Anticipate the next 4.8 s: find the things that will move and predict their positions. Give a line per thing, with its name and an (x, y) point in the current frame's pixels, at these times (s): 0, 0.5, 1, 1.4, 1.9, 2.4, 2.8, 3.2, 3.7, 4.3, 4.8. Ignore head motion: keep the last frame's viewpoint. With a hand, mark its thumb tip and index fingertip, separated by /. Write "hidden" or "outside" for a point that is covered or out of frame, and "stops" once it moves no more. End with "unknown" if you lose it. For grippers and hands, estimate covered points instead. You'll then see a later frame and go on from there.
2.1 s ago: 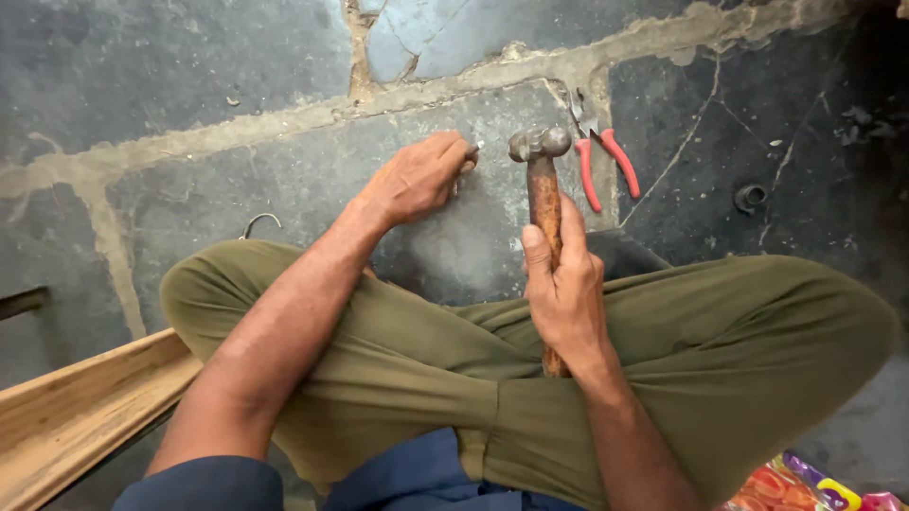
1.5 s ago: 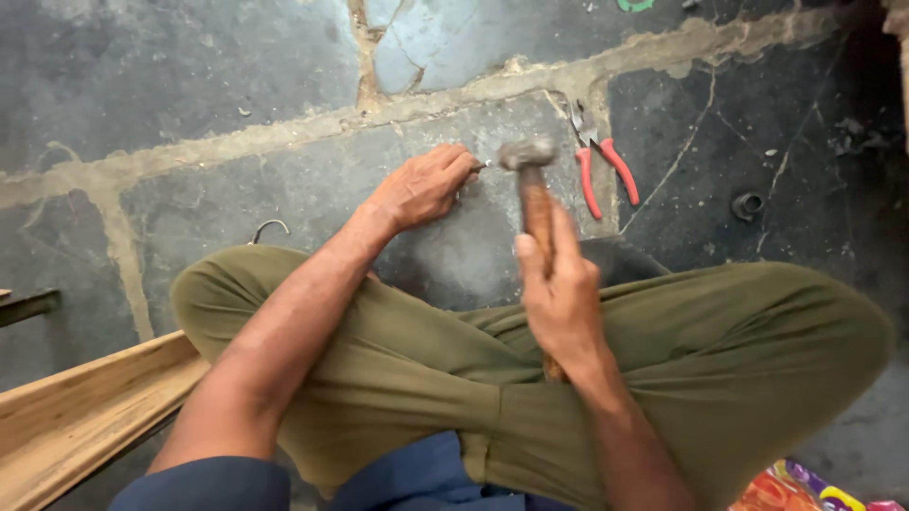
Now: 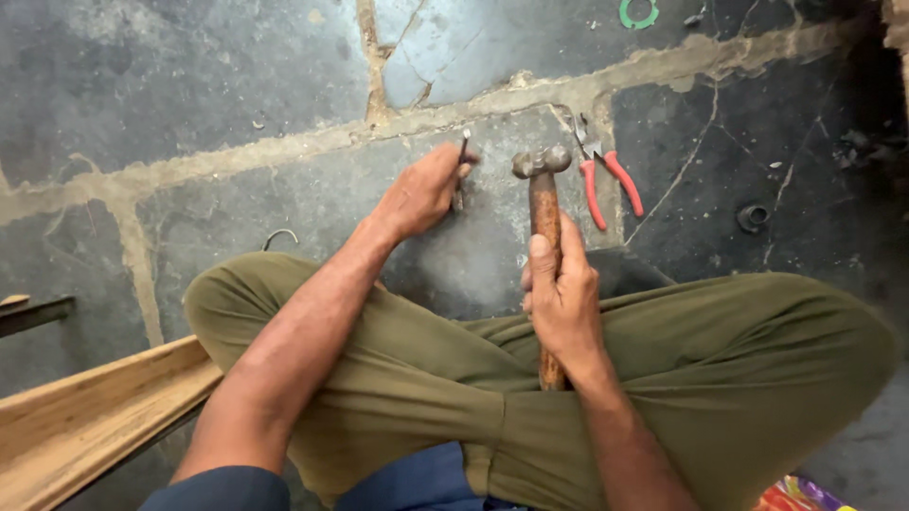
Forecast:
ball-peen hammer with wooden handle: (547, 238) (549, 209) (549, 212) (545, 198) (534, 195) (536, 215) (534, 214) (534, 219) (498, 216) (476, 195) (483, 193)
thin metal rod punch: (463, 150) (440, 92) (450, 88) (446, 90) (436, 103) (447, 124) (446, 132) (451, 146) (453, 149) (434, 128) (418, 112)
small round metal part: (459, 200) (424, 162) (432, 169) (429, 158) (421, 160) (427, 175) hidden hidden hidden hidden hidden
left hand: (465, 170)/(474, 153) (437, 113)/(458, 81) (446, 116)/(456, 112) (437, 107)/(448, 105) (446, 131)/(442, 117) (457, 153)/(438, 139) (454, 152)/(439, 141) (461, 161)/(444, 151) (461, 163)/(444, 154) (440, 144)/(421, 135) (427, 132)/(415, 123)
right hand: (540, 242)/(551, 211) (532, 203)/(545, 162) (531, 210)/(546, 174) (525, 187)/(537, 152) (517, 190)/(528, 160) (522, 217)/(537, 182) (518, 213)/(536, 180) (515, 226)/(547, 177) (482, 218)/(515, 160) (464, 207)/(495, 148) (469, 193)/(498, 146)

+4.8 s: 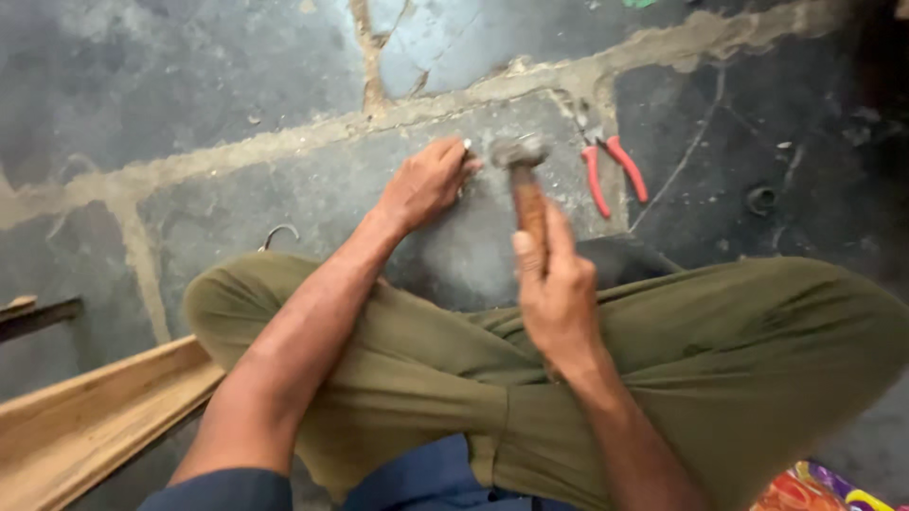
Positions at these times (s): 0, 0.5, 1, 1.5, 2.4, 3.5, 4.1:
ball-peen hammer with wooden handle: (533, 230) (543, 234) (521, 228) (488, 233) (537, 228) (532, 230) (568, 224)
thin metal rod punch: (466, 149) (465, 159) (472, 157) (465, 153) (451, 145) (432, 134) (447, 158)
small round metal part: hidden hidden hidden hidden (450, 188) (448, 189) (454, 216)
left hand: (474, 166)/(463, 158) (477, 172)/(465, 166) (476, 169)/(462, 160) (449, 169)/(458, 151) (463, 160)/(454, 159) (447, 149)/(443, 154) (463, 174)/(467, 177)
right hand: (523, 232)/(545, 191) (531, 237)/(548, 198) (510, 234)/(529, 193) (478, 232)/(498, 187) (524, 230)/(540, 190) (517, 231)/(530, 193) (559, 217)/(568, 176)

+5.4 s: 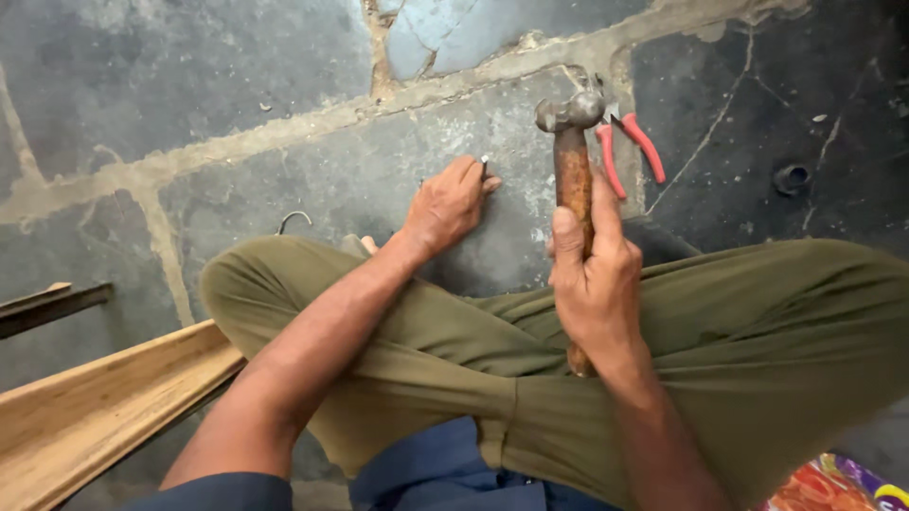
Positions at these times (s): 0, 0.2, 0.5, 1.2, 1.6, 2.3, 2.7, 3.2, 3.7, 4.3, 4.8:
ball-peen hammer with wooden handle: (574, 209) (541, 228) (633, 185) (581, 223) (582, 221) (651, 171) (563, 219) (714, 192) (639, 198) (634, 192) (636, 187)
thin metal rod punch: (483, 169) (492, 171) (499, 169) (489, 161) (491, 174) (494, 177) (497, 181) (506, 182) (470, 144) (488, 173) (514, 153)
small round metal part: hidden hidden hidden hidden hidden hidden hidden hidden (486, 213) (479, 210) (489, 185)
left hand: (494, 184)/(478, 181) (502, 186)/(484, 182) (509, 185)/(496, 177) (499, 182)/(492, 178) (502, 191)/(488, 188) (505, 192)/(492, 189) (508, 197)/(493, 194) (514, 199)/(498, 195) (485, 163)/(479, 172) (471, 229)/(466, 195) (482, 182)/(487, 156)
right hand: (561, 213)/(589, 164) (533, 230)/(554, 178) (603, 200)/(639, 124) (565, 215)/(571, 179) (570, 217)/(582, 179) (628, 180)/(644, 122) (554, 216)/(564, 175) (654, 183)/(688, 106) (647, 181)/(621, 153) (642, 166)/(611, 146) (649, 160)/(614, 146)

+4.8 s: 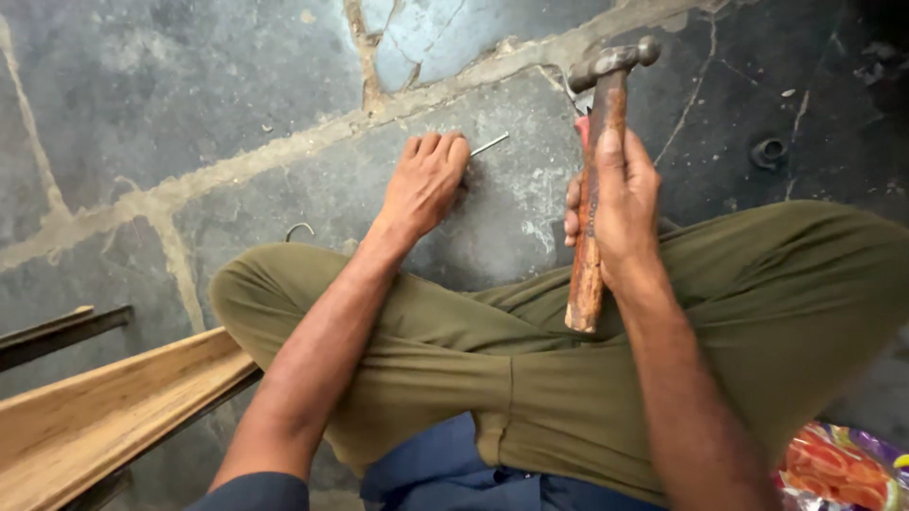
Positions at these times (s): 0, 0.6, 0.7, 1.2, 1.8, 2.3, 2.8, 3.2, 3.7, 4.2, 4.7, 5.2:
ball-peen hammer with wooden handle: (602, 160) (537, 146) (527, 139) (562, 127) (545, 121) (560, 126) (560, 132) (692, 193) (560, 200) (564, 201) (601, 189) (549, 198)
thin metal rod punch: (486, 146) (489, 142) (492, 140) (515, 145) (496, 147) (508, 144) (506, 143) (505, 141) (502, 149) (504, 151) (475, 129) (480, 153)
small round metal part: (463, 182) (465, 173) (466, 171) (468, 163) (472, 166) (481, 156) hidden hidden hidden hidden (465, 177) hidden
left hand: (457, 179)/(458, 151) (477, 168)/(469, 163) (478, 170)/(470, 163) (469, 126)/(468, 127) (477, 134)/(471, 134) (496, 161)/(483, 147) (496, 159)/(495, 146) (498, 156)/(494, 145) (495, 160)/(495, 147) (483, 162)/(489, 147) (477, 145)/(473, 135) (478, 160)/(477, 149)
right hand: (609, 128)/(577, 122) (498, 146)/(530, 112) (487, 139)/(517, 109) (530, 125)/(567, 87) (511, 126)/(556, 90) (519, 124)/(572, 102) (519, 116)/(566, 101) (651, 172)/(668, 169) (545, 190)/(570, 150) (543, 191)/(575, 144) (585, 171)/(606, 136) (534, 191)/(562, 149)

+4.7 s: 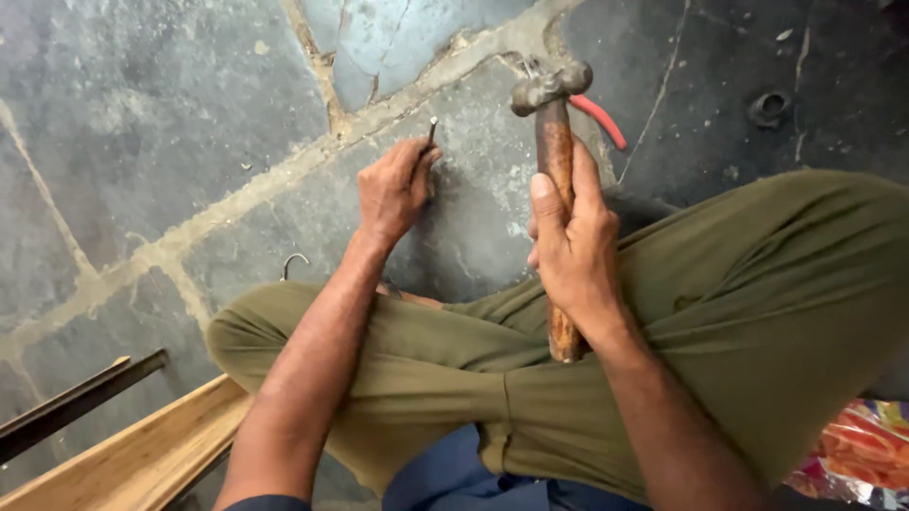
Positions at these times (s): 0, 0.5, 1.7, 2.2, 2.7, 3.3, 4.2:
ball-peen hammer with wooden handle: (558, 192) (507, 208) (542, 199) (526, 199) (513, 198) (599, 173) (506, 198)
thin metal rod punch: (430, 138) (441, 161) (414, 142) (422, 158) (432, 160) (437, 162) (411, 157)
left hand: (435, 153)/(429, 144) (441, 169)/(436, 158) (423, 160)/(416, 154) (430, 172)/(424, 163) (434, 173)/(426, 165) (433, 177)/(427, 169) (417, 169)/(409, 160)
right hand: (535, 177)/(558, 130) (488, 204)/(514, 152) (521, 192)/(549, 140) (504, 193)/(522, 147) (494, 196)/(519, 141) (542, 188)/(572, 118) (487, 189)/(509, 144)

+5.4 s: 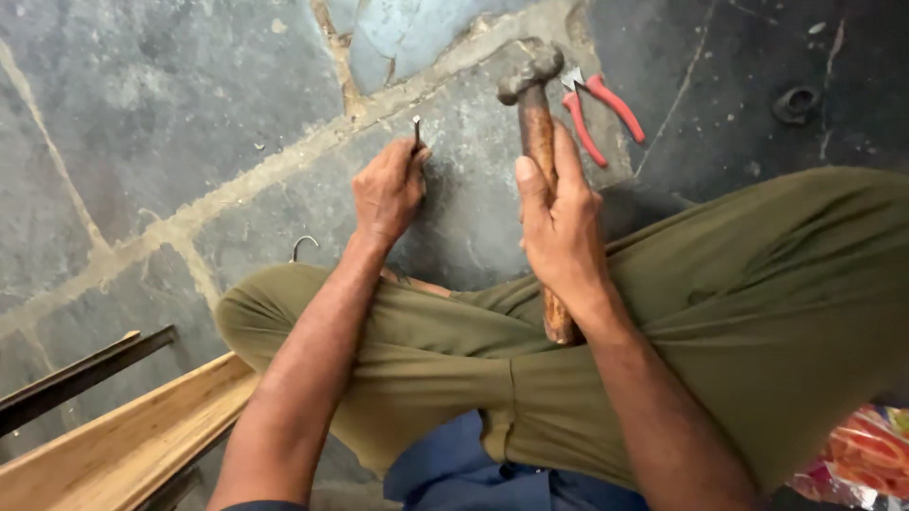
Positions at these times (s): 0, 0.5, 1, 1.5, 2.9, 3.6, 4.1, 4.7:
ball-peen hammer with wooden handle: (543, 170) (521, 177) (517, 181) (514, 183) (517, 181) (534, 178) (531, 178) (496, 197)
thin metal rod punch: (416, 136) (435, 156) (432, 151) (435, 153) (422, 151) (417, 160) (416, 165) (429, 173)
left hand: (426, 152)/(418, 149) (435, 167)/(430, 158) (434, 164)/(427, 156) (436, 167)/(430, 155) (420, 161)/(416, 152) (423, 178)/(413, 172) (421, 180)/(415, 169) (430, 186)/(424, 177)
right hand: (520, 161)/(542, 120) (503, 170)/(526, 126) (499, 172)/(521, 126) (495, 174)/(519, 127) (499, 178)/(514, 137) (518, 160)/(527, 121) (514, 164)/(526, 126) (478, 195)/(502, 138)

